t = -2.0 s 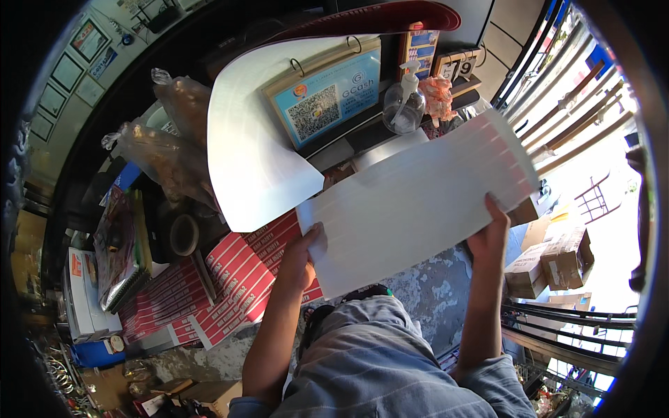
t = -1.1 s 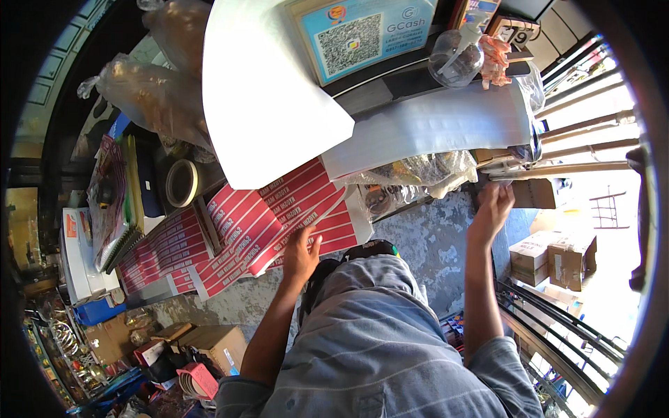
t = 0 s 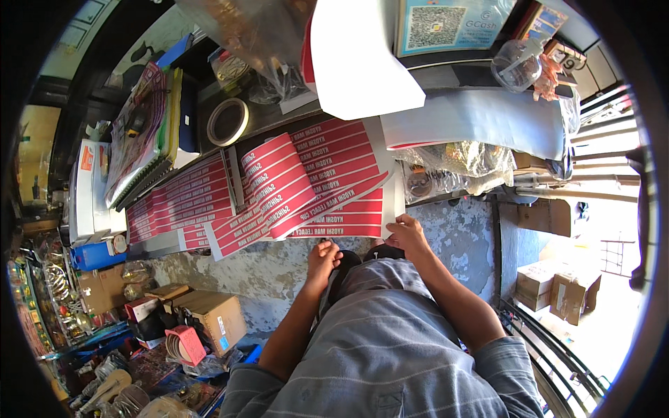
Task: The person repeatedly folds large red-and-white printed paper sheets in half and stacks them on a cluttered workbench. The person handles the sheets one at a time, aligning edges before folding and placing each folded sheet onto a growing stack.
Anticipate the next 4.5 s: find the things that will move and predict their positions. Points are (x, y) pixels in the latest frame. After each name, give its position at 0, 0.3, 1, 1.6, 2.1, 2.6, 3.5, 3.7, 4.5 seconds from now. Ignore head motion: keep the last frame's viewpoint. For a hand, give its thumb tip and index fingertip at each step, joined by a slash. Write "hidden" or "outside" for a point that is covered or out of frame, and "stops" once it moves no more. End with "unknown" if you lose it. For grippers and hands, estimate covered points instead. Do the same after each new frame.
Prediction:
red-and-white printed sheet: (340, 217) (339, 216) (356, 225) (356, 231) (358, 229) (429, 227) (453, 308) (398, 316) (198, 296)
left hand: (336, 244)/(331, 241) (313, 232)/(315, 230) (288, 229)/(291, 216) (293, 233)/(296, 225) (273, 228)/(274, 213) (275, 228)/(283, 216) (340, 277)/(349, 272) (280, 287)/(291, 278) (160, 292)/(165, 283)
right hand: (389, 224)/(390, 225) (366, 220)/(373, 224) (470, 266)/(473, 265) (428, 242)/(434, 237) (477, 233)/(473, 224) (568, 255)/(567, 244) unknown

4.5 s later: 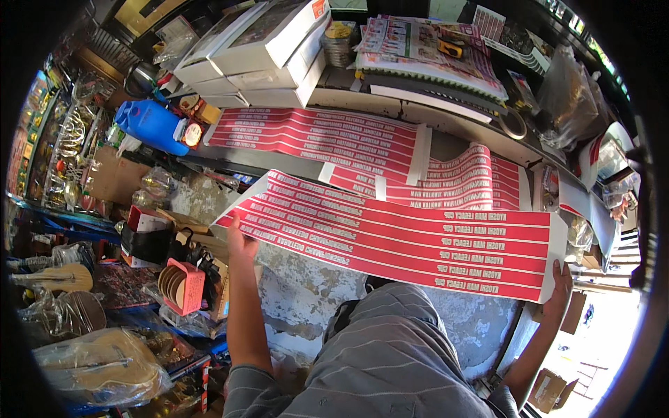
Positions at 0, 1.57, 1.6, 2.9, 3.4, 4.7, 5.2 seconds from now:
red-and-white printed sheet: (397, 240) (422, 162) (414, 157) (371, 133) stops
red-and-white printed sheet: hidden hidden hidden (497, 235) (494, 238) (508, 232) (510, 219)
left hand: (233, 212)/(245, 207) (229, 152)/(229, 157) (227, 153)/(227, 159) (465, 259)/(466, 245) (450, 261)/(446, 249) (447, 257)/(440, 249) (457, 240)/(449, 239)
right hand: (557, 262)/(555, 254) (453, 175)/(459, 177) (453, 172)/(459, 172) (512, 248)/(513, 250) (508, 255)/(517, 257) (523, 232)/(518, 240) (564, 217)/(561, 228)

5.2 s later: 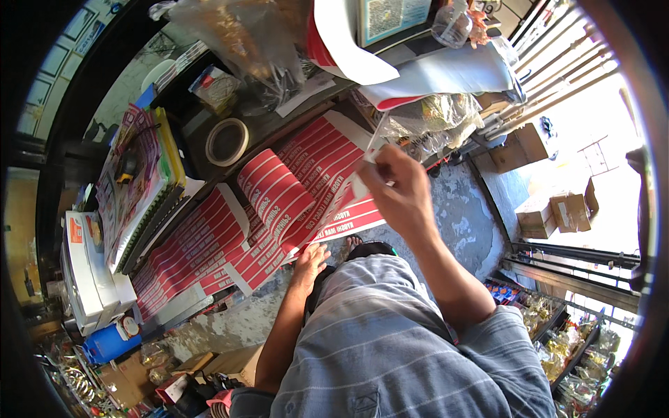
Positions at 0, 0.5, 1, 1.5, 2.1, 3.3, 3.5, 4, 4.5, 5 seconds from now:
red-and-white printed sheet: (334, 199) (371, 207) (365, 212) (387, 218) (400, 203) (515, 210) (527, 218) (396, 219) (247, 252) (178, 282)
curled red-and-white printed sheet: (279, 201) (279, 201) (279, 201) (279, 201) (271, 207) (279, 186) stops
left hand: (321, 247)/(321, 244) (310, 248)/(320, 248) (316, 256)/(323, 254) (315, 256)/(321, 256) (305, 247)/(316, 243) (330, 240)/(340, 239) (337, 246)/(343, 244) (208, 282)/(209, 275) (174, 319)/(175, 317) (158, 323)/(159, 322)
right hand: (363, 166)/(377, 176) (518, 188)/(510, 181) (434, 198)/(445, 186) (492, 188)/(495, 190) (551, 131)/(553, 137) unknown

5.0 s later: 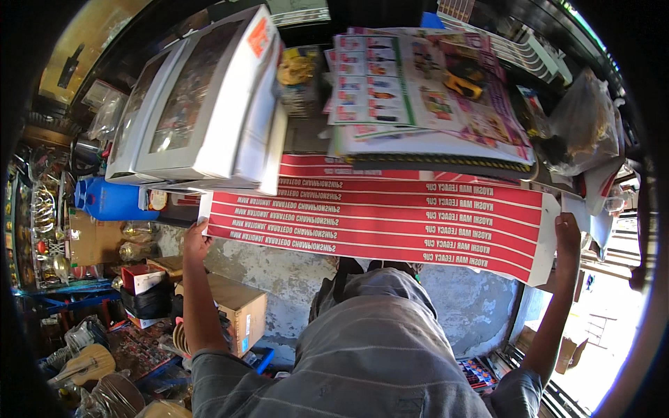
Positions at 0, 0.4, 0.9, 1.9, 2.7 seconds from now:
red-and-white printed sheet: (376, 222) (314, 200) (328, 189) (316, 198) (414, 188)
left hand: (205, 219)/(205, 218) (181, 200)/(180, 202) (256, 197)/(245, 182) (251, 198)/(243, 188) (450, 271)/(457, 251)
right hand: (557, 217)/(555, 221) (494, 187)/(492, 182) (448, 162)/(455, 156) (391, 284)/(393, 266) (507, 272)/(501, 270)

